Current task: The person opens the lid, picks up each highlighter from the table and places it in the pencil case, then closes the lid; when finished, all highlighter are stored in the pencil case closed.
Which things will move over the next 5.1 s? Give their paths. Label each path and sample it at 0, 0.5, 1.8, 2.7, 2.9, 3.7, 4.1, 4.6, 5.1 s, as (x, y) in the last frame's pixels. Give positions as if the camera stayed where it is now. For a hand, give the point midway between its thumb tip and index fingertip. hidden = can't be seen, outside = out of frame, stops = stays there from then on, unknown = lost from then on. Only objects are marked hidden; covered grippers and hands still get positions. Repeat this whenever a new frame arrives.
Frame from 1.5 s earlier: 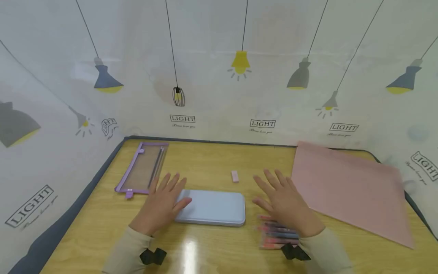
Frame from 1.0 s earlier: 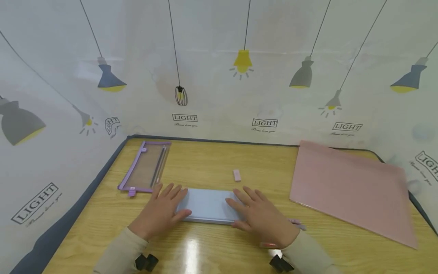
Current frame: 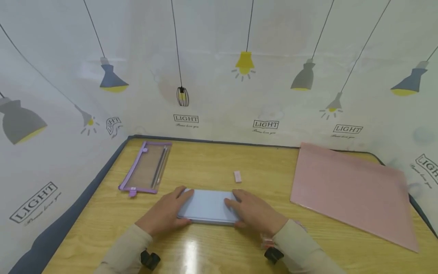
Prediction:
light blue pencil case: (209, 206) (210, 205) (213, 197) (213, 194) stops
pink highlighter: (276, 218) (276, 218) (276, 218) (278, 218) (278, 218) (246, 204) (226, 202) (220, 204) (221, 204)
left hand: (194, 201) (194, 201) (192, 169) (193, 164) stops
right hand: (229, 209) (230, 208) (281, 211) (278, 215) (279, 215) (248, 201) (228, 200) (222, 200) (228, 198)

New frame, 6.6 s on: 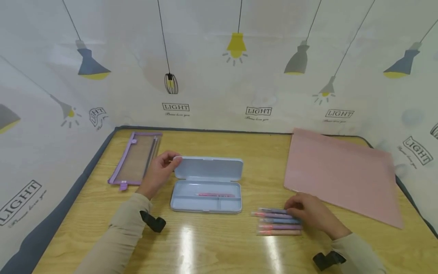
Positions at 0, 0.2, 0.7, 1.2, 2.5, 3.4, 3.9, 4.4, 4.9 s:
gray-blue highlighter: (278, 211) (279, 209) (249, 194) (217, 189) (213, 187) stops
purple and pink highlighter: (272, 215) (272, 215) (272, 215) (272, 215) (272, 215) (272, 215) (272, 214) (271, 206) (233, 191)
right hand: (282, 207) (282, 205) (254, 192) (226, 187) (230, 188) (282, 207) (280, 210) (276, 202) (243, 189)

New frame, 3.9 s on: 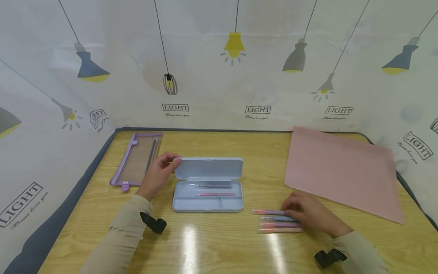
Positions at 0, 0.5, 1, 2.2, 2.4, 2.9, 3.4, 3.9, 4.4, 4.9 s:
purple and pink highlighter: (272, 212) (271, 204) (233, 190) (221, 192) stops
right hand: (281, 208) (276, 200) (243, 188) (230, 188) (233, 188) (261, 187) (287, 206) (289, 211) stops

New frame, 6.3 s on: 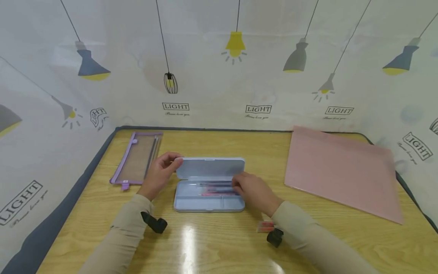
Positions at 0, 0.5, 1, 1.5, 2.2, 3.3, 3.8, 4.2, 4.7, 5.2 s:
purple and pink highlighter: (268, 225) (268, 225) (268, 225) (268, 225) (268, 225) (279, 217) (259, 195) (226, 195) (204, 202) (200, 206)
right hand: (234, 186) (233, 188) (249, 187) (273, 198) (287, 214) (287, 212) (270, 195) (238, 193) (215, 197) (213, 205)

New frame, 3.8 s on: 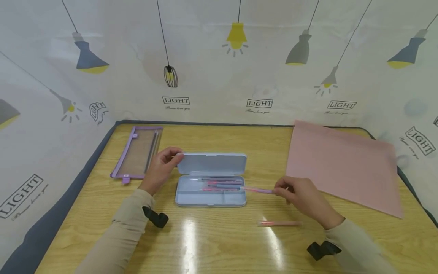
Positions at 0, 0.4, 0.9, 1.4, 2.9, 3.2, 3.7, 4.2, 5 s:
purple and pink highlighter: (260, 190) (227, 190) (205, 197) (201, 201) stops
peach orange highlighter: (280, 224) (280, 224) hidden hidden (280, 223) (280, 223) (280, 222) (261, 197) (206, 196)
right hand: (271, 190) (238, 188) (216, 192) (213, 200) (289, 216) (289, 217) (289, 217) (272, 196) (219, 191)

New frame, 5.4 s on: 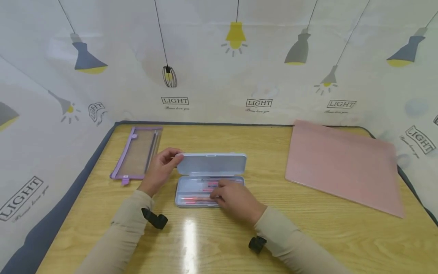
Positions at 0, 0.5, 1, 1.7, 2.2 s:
light blue pencil case: (211, 180) (211, 181) (211, 181) (211, 190) (213, 191)
left hand: (186, 154) (186, 154) (186, 155) (189, 174) (196, 196)
right hand: (213, 195) (221, 183) (242, 152) (237, 171) (236, 193)

